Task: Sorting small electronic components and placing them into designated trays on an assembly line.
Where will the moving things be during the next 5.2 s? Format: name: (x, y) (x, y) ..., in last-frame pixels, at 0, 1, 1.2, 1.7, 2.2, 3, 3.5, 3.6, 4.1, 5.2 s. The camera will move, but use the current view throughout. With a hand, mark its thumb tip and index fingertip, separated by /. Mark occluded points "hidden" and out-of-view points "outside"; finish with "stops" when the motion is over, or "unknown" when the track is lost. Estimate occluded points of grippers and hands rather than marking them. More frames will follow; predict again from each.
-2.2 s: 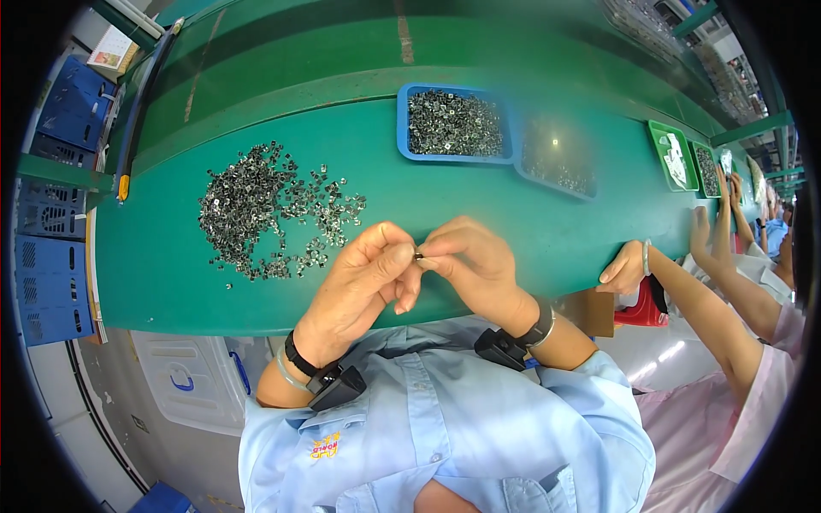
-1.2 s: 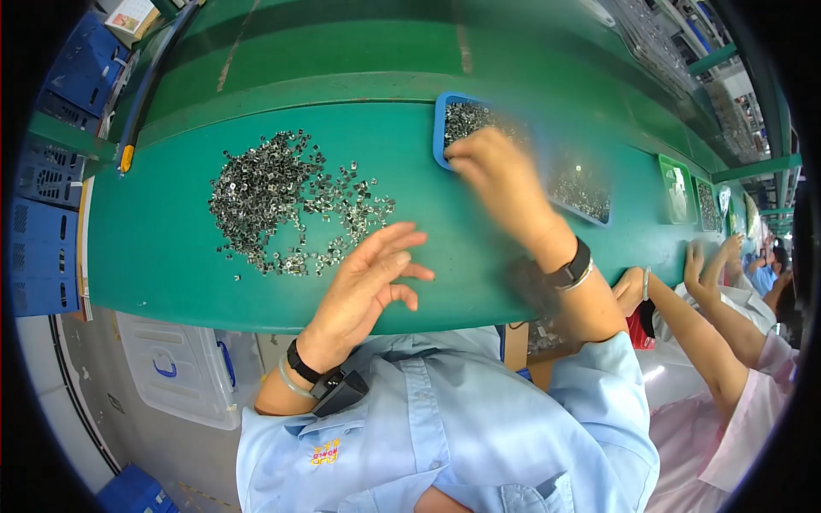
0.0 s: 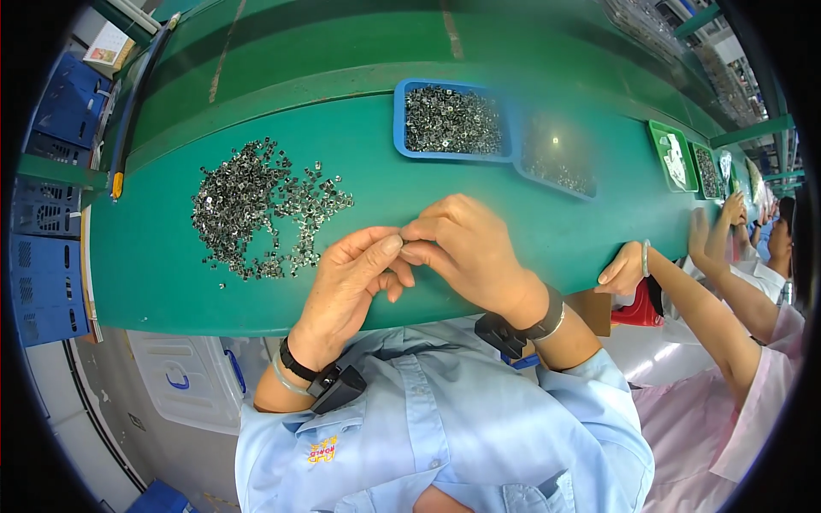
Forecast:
small black metal component: (403, 240) (403, 244) (404, 244) (406, 250) (406, 256) (409, 252) (412, 249) (426, 220) hidden hidden
small black metal component: hidden hidden hidden hidden hidden hidden hidden hidden (355, 199) (395, 239)
left hand: (390, 236)/(410, 237) (387, 241)/(404, 238) (388, 241)/(404, 240) (392, 243)/(403, 246) (384, 245)/(401, 252) (394, 239)/(397, 252) (396, 240)/(408, 252) (393, 241)/(405, 249) (360, 260)/(372, 259) (378, 229)/(391, 233)
right hand: (412, 250)/(411, 231) (411, 252)/(414, 238) (411, 253)/(414, 239) (412, 257)/(416, 246) (414, 259)/(416, 247) (412, 256)/(417, 248) (417, 252)/(419, 243) (435, 220)/(436, 210) (374, 204)/(373, 191) (408, 243)/(405, 230)

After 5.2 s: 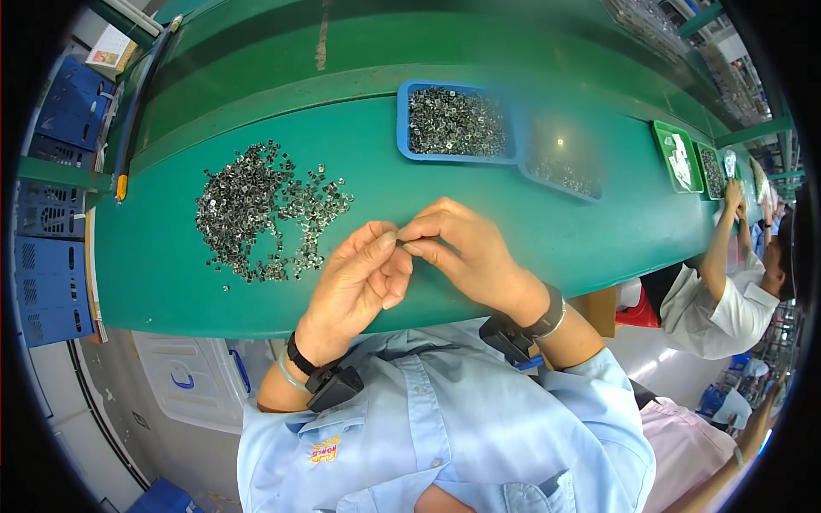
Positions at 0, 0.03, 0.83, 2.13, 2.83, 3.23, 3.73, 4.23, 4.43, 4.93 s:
small black metal component: (399, 242) (399, 244) (401, 248) (404, 264) (414, 265) (415, 273) (419, 265) (423, 263) (418, 264) hidden
left hand: (382, 233)/(395, 236) (382, 234)/(396, 238) (383, 240)/(399, 249) (391, 255)/(399, 262) (392, 258)/(407, 262) (400, 258)/(408, 262) (398, 246)/(411, 262) (409, 261)/(414, 263) (402, 255)/(411, 262) (371, 260)/(383, 260)
right hand: (412, 247)/(409, 233) (412, 247)/(409, 234) (410, 256)/(408, 241) (413, 273)/(416, 262) (422, 271)/(425, 260) (422, 275)/(424, 266) (424, 270)/(427, 259) (424, 270)/(430, 260) (420, 270)/(426, 260) (412, 162)/(414, 151)

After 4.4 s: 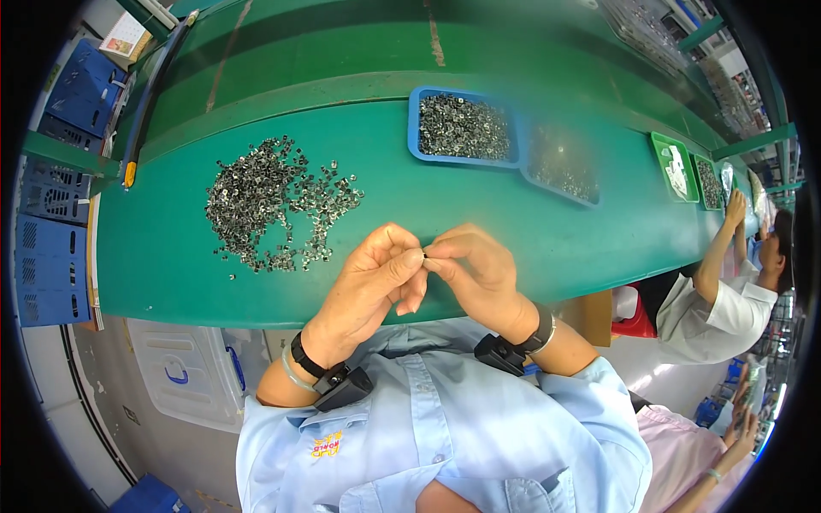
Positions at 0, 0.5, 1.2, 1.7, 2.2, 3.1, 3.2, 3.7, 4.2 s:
small black metal component: hidden hidden (358, 193) (391, 230) (411, 239) (417, 256) (421, 253) stops
left hand: (411, 246)/(418, 253) (379, 252)/(390, 253) (358, 239)/(370, 239) (376, 232)/(395, 231) (398, 236)/(408, 240) (401, 245)/(410, 256) stops
right hand: (427, 262)/(433, 252) (420, 162)/(423, 152) (371, 197)/(373, 188) (401, 242)/(397, 225) (421, 247)/(420, 234) (423, 265)/(428, 253) stops

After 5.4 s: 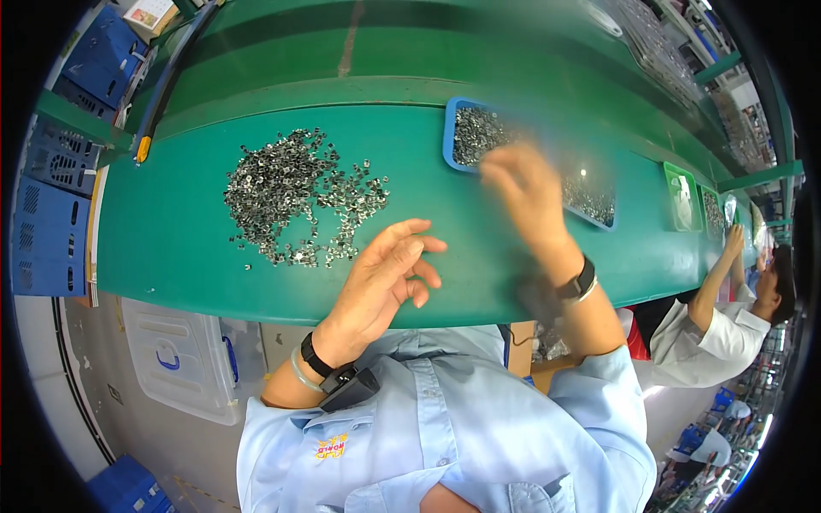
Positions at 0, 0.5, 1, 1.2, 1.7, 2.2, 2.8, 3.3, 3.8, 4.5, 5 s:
small black metal component: hidden (384, 182) (411, 205) (423, 216) (460, 248) (452, 255) (450, 252) (454, 266) (445, 256) hidden hidden
left hand: (414, 242)/(429, 229) (360, 234)/(372, 211) (408, 228)/(416, 234) (418, 220)/(430, 228) (439, 242)/(456, 244) (441, 253)/(446, 259) (441, 250)/(440, 256) (438, 254)/(449, 261) (436, 250)/(437, 260) (426, 247)/(434, 248) (377, 259)/(385, 249)
right hand: (483, 179)/(483, 169) (399, 184)/(395, 172) (424, 249)/(426, 235) (433, 247)/(437, 234) (466, 258)/(473, 244) (453, 265)/(461, 256) (456, 263)/(460, 253) (456, 272)/(462, 261) (450, 266)/(455, 259) (463, 225)/(466, 215) (491, 237)/(493, 229)

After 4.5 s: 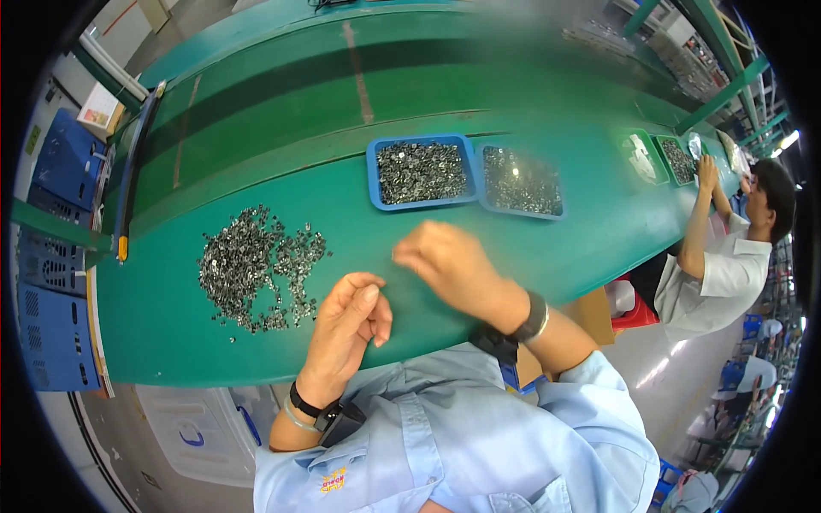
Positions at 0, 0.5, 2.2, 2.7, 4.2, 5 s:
left hand: (372, 289)/(381, 288) (339, 309)/(344, 298) unknown
right hand: (404, 260)/(404, 250) (437, 262)/(437, 255) (472, 286)/(467, 282) (673, 510)/outside (532, 163)/(530, 155) (546, 159)/(545, 154)

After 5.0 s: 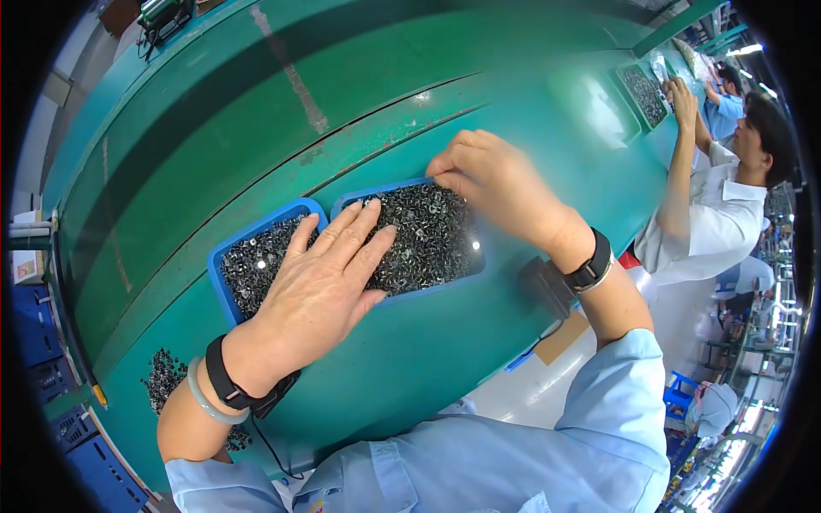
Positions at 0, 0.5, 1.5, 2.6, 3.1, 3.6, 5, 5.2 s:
small black metal component: hidden hidden (403, 233) (300, 376) (325, 367) hidden hidden hidden
left hand: (375, 299)/(388, 232) (381, 295)/(393, 241) (357, 385)/(360, 336) (284, 385)/(303, 371) (310, 369)/(322, 369) (371, 289)/(369, 279) (303, 356)/(305, 341) (321, 361)/(323, 345)
right hand: (441, 182)/(439, 174) (437, 208)/(423, 199) (420, 239)/(414, 231) (312, 380)/(302, 373) (335, 377)/(330, 361) (484, 240)/(485, 231) (476, 209)/(475, 199) (484, 202)/(479, 195)

